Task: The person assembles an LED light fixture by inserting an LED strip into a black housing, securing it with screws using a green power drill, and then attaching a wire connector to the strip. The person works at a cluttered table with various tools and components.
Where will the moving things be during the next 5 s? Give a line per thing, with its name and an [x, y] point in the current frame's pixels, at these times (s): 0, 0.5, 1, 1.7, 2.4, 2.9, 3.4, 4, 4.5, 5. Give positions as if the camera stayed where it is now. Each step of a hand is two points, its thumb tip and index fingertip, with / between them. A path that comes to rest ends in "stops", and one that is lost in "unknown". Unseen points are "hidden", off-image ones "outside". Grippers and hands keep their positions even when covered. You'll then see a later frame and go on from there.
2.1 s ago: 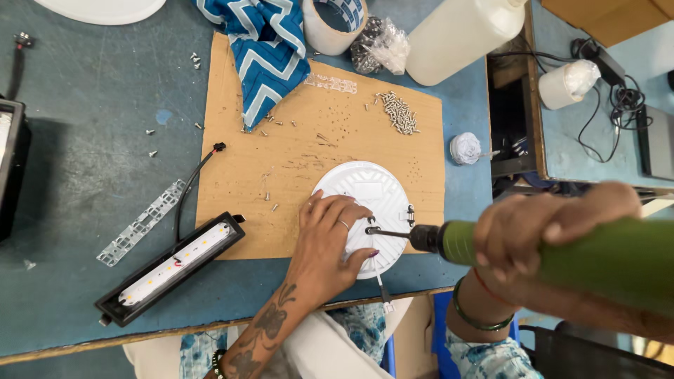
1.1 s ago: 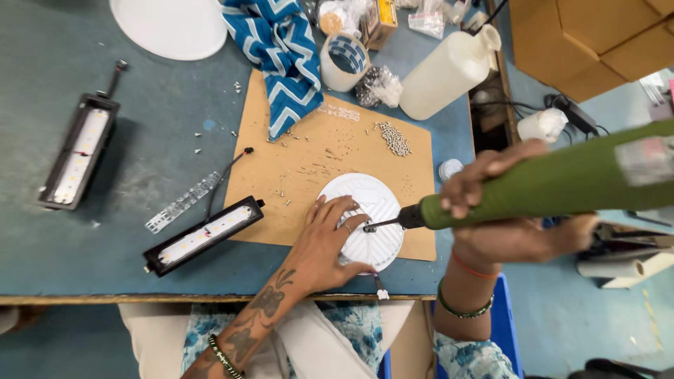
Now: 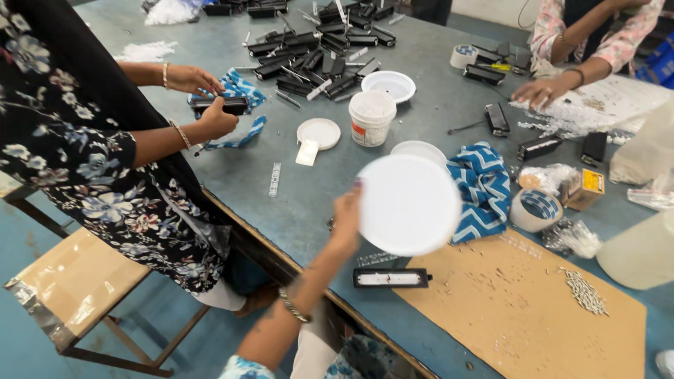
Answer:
round white light fixture: [408, 205] [257, 151] [238, 130] [256, 133] [256, 133] [256, 133] hidden hidden hidden hidden
green power drill: hidden hidden [668, 358] outside outside stops
black LED housing with cable: [391, 278] [391, 278] [391, 278] [391, 278] [391, 278] [390, 286] [496, 345] [499, 333] stops
clear plastic lens strip: [275, 179] [275, 179] [275, 179] [275, 179] [317, 218] [351, 253] [466, 295] [452, 292] [479, 344] [491, 346]
left hand: [358, 186]/[370, 193] [225, 154]/[237, 156] [219, 127]/[222, 125] [274, 174]/[260, 168] [317, 241]/[331, 229] [360, 288]/[366, 265] [455, 329]/[474, 306] [443, 301]/[453, 283] [460, 343]/[478, 333] [453, 331]/[464, 323]

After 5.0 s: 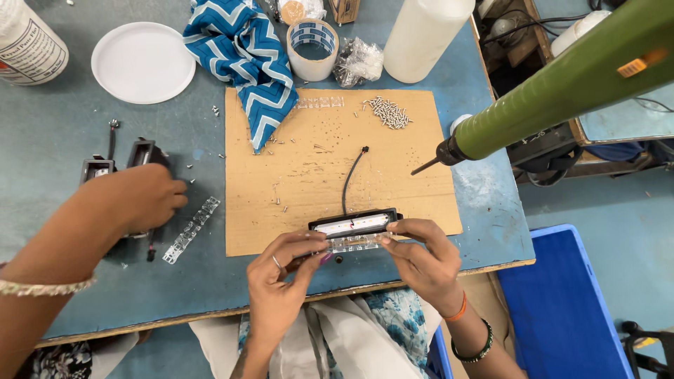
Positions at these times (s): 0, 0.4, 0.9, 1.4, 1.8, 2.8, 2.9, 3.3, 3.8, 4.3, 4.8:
clear plastic lens strip: [354, 243] [350, 228] [349, 227] [345, 226] [343, 225] [346, 221] stops
left hand: [318, 256]/[321, 244] [322, 243]/[316, 230] [324, 243]/[320, 222] [327, 248]/[316, 214] [324, 244]/[309, 221] [321, 240]/[315, 227] [322, 240]/[316, 227] [320, 239]/[315, 225] [317, 241]/[316, 226] [312, 245]/[328, 225] [314, 244]/[326, 224]
right hand: [383, 239]/[390, 244] [384, 231]/[382, 228] [382, 232]/[378, 213] [381, 228]/[375, 218] [387, 230]/[371, 221] [391, 227]/[373, 215] [380, 229]/[372, 218] [370, 235]/[364, 217] [370, 230]/[364, 216] [372, 221]/[367, 208] [373, 225]/[361, 210]

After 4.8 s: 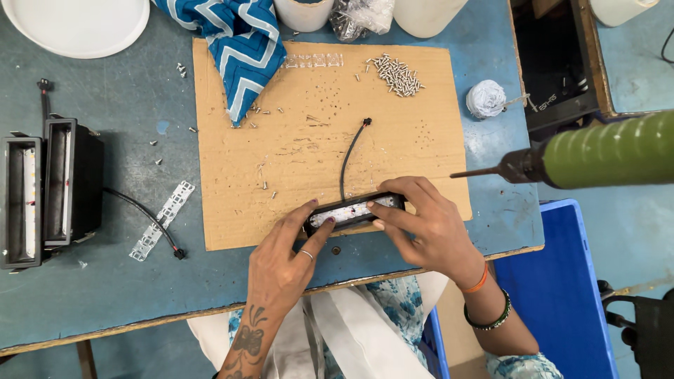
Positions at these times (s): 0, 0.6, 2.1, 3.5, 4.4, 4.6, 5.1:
right hand: [383, 223]/[372, 208] [379, 225]/[362, 209] [368, 210]/[378, 179] [369, 214]/[374, 198] [385, 220]/[357, 213] [364, 225]/[358, 215] [364, 228]/[355, 212]

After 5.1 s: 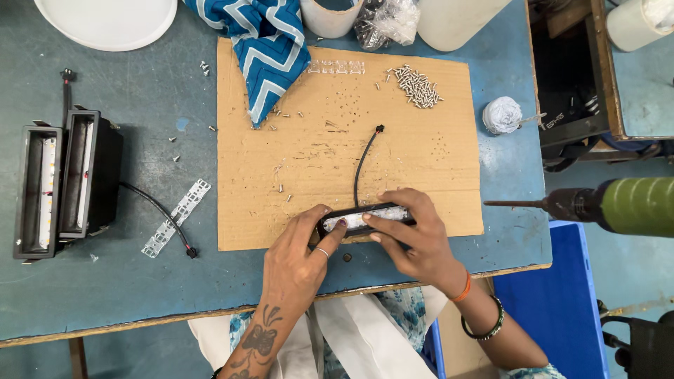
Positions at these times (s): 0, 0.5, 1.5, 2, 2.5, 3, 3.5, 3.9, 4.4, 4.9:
left hand: [321, 246]/[342, 223] [337, 246]/[321, 242] [333, 241]/[314, 231] [333, 244]/[334, 219] [326, 248]/[342, 227] [323, 248]/[342, 228] [322, 249]/[341, 227] [331, 247]/[342, 227] stops
right hand: [376, 235]/[368, 219] [375, 239]/[369, 224] [375, 240]/[368, 224] [379, 238]/[369, 221] [379, 240]/[368, 223] [430, 220]/[427, 210] [398, 246]/[405, 218] [399, 233]/[403, 219] stops

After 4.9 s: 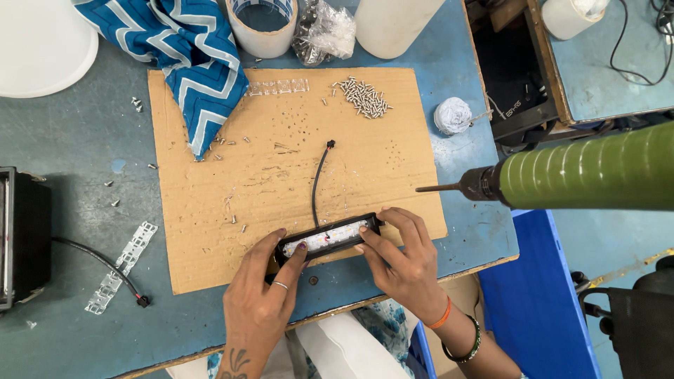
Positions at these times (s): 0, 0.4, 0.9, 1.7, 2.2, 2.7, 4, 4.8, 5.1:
left hand: [297, 266]/[301, 246] [293, 267]/[301, 245] [289, 268]/[302, 244] [295, 256]/[296, 242] [296, 259]/[296, 246] [332, 272]/[340, 252] [350, 274]/[351, 241] stops
right hand: [364, 245]/[364, 231] [365, 245]/[365, 230] [363, 245]/[366, 231] [361, 245]/[372, 235] [363, 248]/[374, 235] [365, 250]/[373, 238] [365, 247]/[372, 235] [367, 252]/[373, 238] [399, 225]/[391, 211]

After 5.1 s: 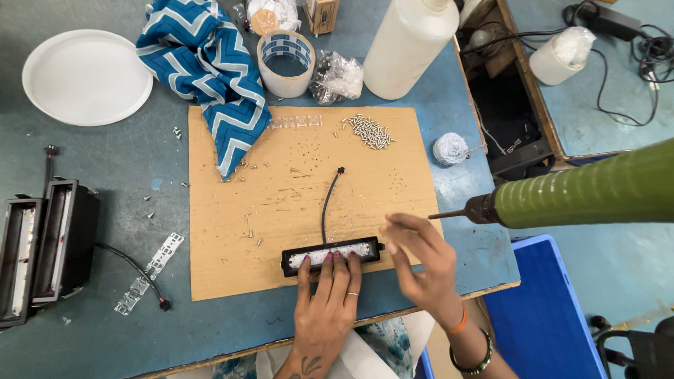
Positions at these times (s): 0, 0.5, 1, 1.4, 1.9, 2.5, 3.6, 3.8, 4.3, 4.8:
black LED housing with cable: [331, 256] [332, 259] [328, 261] [328, 260] [329, 257] [328, 260] [327, 253] [334, 256] [340, 254] [320, 240]
clear plastic lens strip: [330, 255] [331, 259] [327, 261] [327, 259] [328, 256] [327, 259] [318, 254] [333, 256] [337, 255] [319, 240]
small silver screw: hidden hidden hidden [358, 185] [399, 202] [423, 229] hidden hidden hidden hidden
left hand: [348, 287]/[350, 255] [345, 292]/[349, 260] [342, 292]/[347, 261] [341, 288]/[347, 259] [343, 287]/[349, 258] [339, 286]/[347, 259] [351, 289]/[351, 260] [352, 290]/[351, 257] [358, 284]/[358, 259] [335, 250]/[331, 251]
right hand: [393, 241]/[385, 227] [348, 142]/[345, 132] [339, 153]/[344, 154] [367, 189]/[361, 180] [403, 209]/[402, 199] [427, 234]/[428, 224] [324, 236]/[314, 226] [285, 173]/[279, 167] [281, 174]/[277, 166] [238, 170]/[235, 165]

